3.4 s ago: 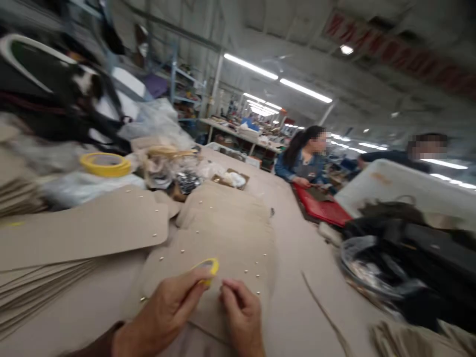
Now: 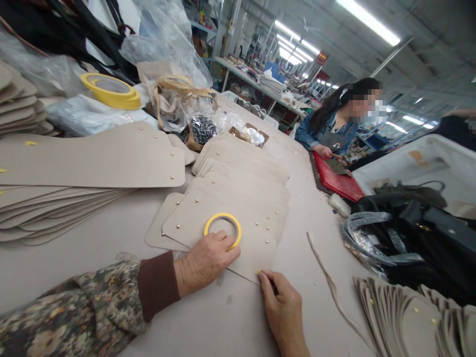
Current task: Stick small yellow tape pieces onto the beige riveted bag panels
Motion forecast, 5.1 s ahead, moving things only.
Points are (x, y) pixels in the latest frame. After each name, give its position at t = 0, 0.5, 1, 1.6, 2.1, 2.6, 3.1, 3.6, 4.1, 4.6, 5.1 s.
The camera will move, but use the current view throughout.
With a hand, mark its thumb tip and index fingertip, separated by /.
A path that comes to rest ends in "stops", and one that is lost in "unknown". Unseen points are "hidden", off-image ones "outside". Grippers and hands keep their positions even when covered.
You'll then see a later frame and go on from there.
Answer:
thin yellow tape roll: (222, 232) (228, 235) (236, 239) (239, 232) (244, 233) (235, 231) (235, 231) (230, 232) (233, 229) (217, 195) (230, 229)
beige riveted bag panel: (217, 241) (217, 241) (217, 241) (217, 241) (217, 241) (217, 241) (217, 241) (217, 241) (216, 234) (228, 253) (212, 303)

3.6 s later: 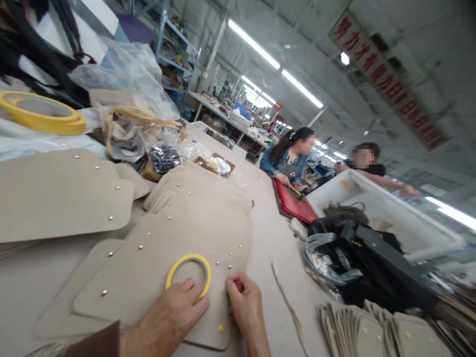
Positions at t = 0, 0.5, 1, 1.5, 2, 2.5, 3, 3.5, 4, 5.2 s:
thin yellow tape roll: (188, 279) (193, 273) (167, 241) (178, 284) (180, 282) (189, 279) (181, 279) (178, 294) (169, 300) (190, 290)
beige riveted bag panel: (155, 296) (161, 292) (169, 323) outside outside outside outside outside outside hidden
left hand: (197, 304)/(202, 311) (187, 301)/(202, 304) (176, 265)/(187, 266) (183, 306)/(202, 295) (190, 313)/(202, 308) (201, 301)/(198, 312) (195, 300)/(190, 312) (181, 327)/(188, 331) (164, 346)/(186, 332) (204, 311)/(220, 292)
right hand: (232, 280)/(228, 286) (236, 279)/(240, 272) (246, 292)/(242, 295) (232, 316)/(229, 307) (207, 314)/(192, 317) (211, 299)/(210, 309) (223, 291)/(224, 299) (215, 299)/(216, 314) (223, 298)/(226, 302) (218, 310)/(212, 301)

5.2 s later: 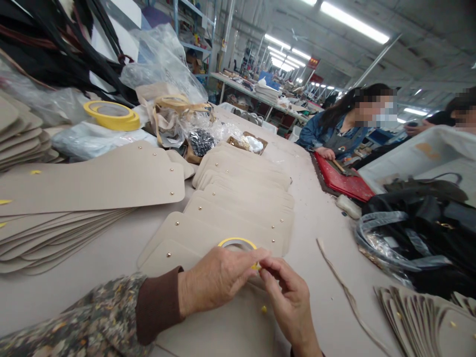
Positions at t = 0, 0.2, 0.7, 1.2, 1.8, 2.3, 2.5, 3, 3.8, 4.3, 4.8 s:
thin yellow tape roll: (238, 253) (237, 252) (232, 249) (232, 247) (232, 245) (231, 243) (231, 244) (231, 244) (235, 244) (239, 248) (246, 250)
beige riveted bag panel: (205, 252) (205, 252) (205, 252) (205, 252) (205, 252) (205, 252) (205, 252) (205, 252) (194, 262) stops
left hand: (253, 271)/(266, 258) (252, 274)/(263, 255) (246, 267)/(245, 274) (243, 266)/(252, 275) (243, 266)/(243, 269) (245, 266)/(243, 269) (244, 266)/(242, 269) (245, 266)/(243, 269) (245, 260)/(254, 260) (251, 269)/(262, 260) (259, 270)/(258, 278)
right hand: (265, 272)/(259, 265) (263, 275)/(258, 270) (260, 272)/(254, 271) (262, 270)/(256, 272) (270, 252)/(270, 246) (261, 252)/(261, 250) (263, 253)/(260, 256) (271, 251)/(272, 257) (260, 272)/(255, 272) (262, 271)/(254, 272) (271, 263)/(269, 270)

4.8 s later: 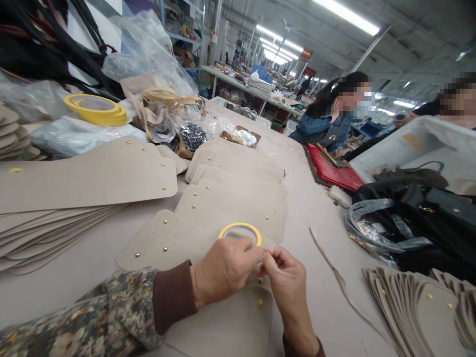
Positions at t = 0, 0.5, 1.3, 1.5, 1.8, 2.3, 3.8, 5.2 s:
thin yellow tape roll: (239, 240) (227, 233) (230, 241) (230, 242) (231, 243) (238, 243) (232, 235) (239, 237)
left hand: (252, 258)/(252, 266) (240, 249)/(242, 253) (244, 259)/(242, 263) (242, 260)/(243, 263) (246, 261)/(245, 263) (251, 264)/(264, 246) (241, 256)/(243, 262) (250, 259)/(260, 248)
right hand: (264, 252)/(262, 258) (266, 260)/(266, 266) (260, 272)/(259, 276) (266, 277)/(267, 281) (262, 274)/(258, 278) (267, 268)/(262, 257) (260, 252)/(260, 262) (260, 258)/(252, 257)

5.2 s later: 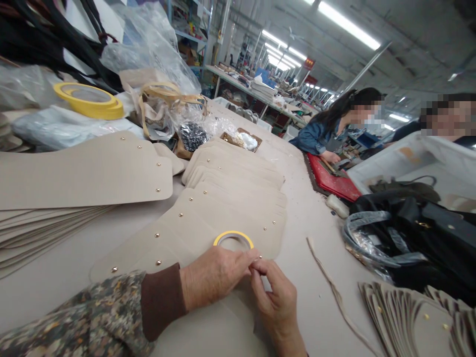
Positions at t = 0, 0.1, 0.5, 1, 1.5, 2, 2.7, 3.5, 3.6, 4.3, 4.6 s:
thin yellow tape roll: (234, 247) (230, 248) (230, 246) (230, 240) (232, 237) (230, 237) (235, 239) (230, 241) (233, 238) (230, 235) (228, 235)
left hand: (244, 273)/(255, 261) (241, 270)/(250, 270) (236, 263)/(246, 271) (239, 259)/(239, 263) (242, 260)/(241, 262) (237, 255)/(239, 260) (249, 262)/(261, 245) (240, 256)/(243, 264) (244, 258)/(244, 267) (239, 259)/(238, 261) (238, 258)/(237, 261)
right hand: (255, 272)/(246, 271) (257, 271)/(248, 275) (254, 265)/(249, 271) (265, 256)/(263, 263) (257, 254)/(256, 262) (259, 260)/(258, 263) (259, 264)/(256, 254) (257, 262)/(251, 264) (253, 258)/(251, 264) (259, 239)/(258, 246) (259, 239)/(258, 246)

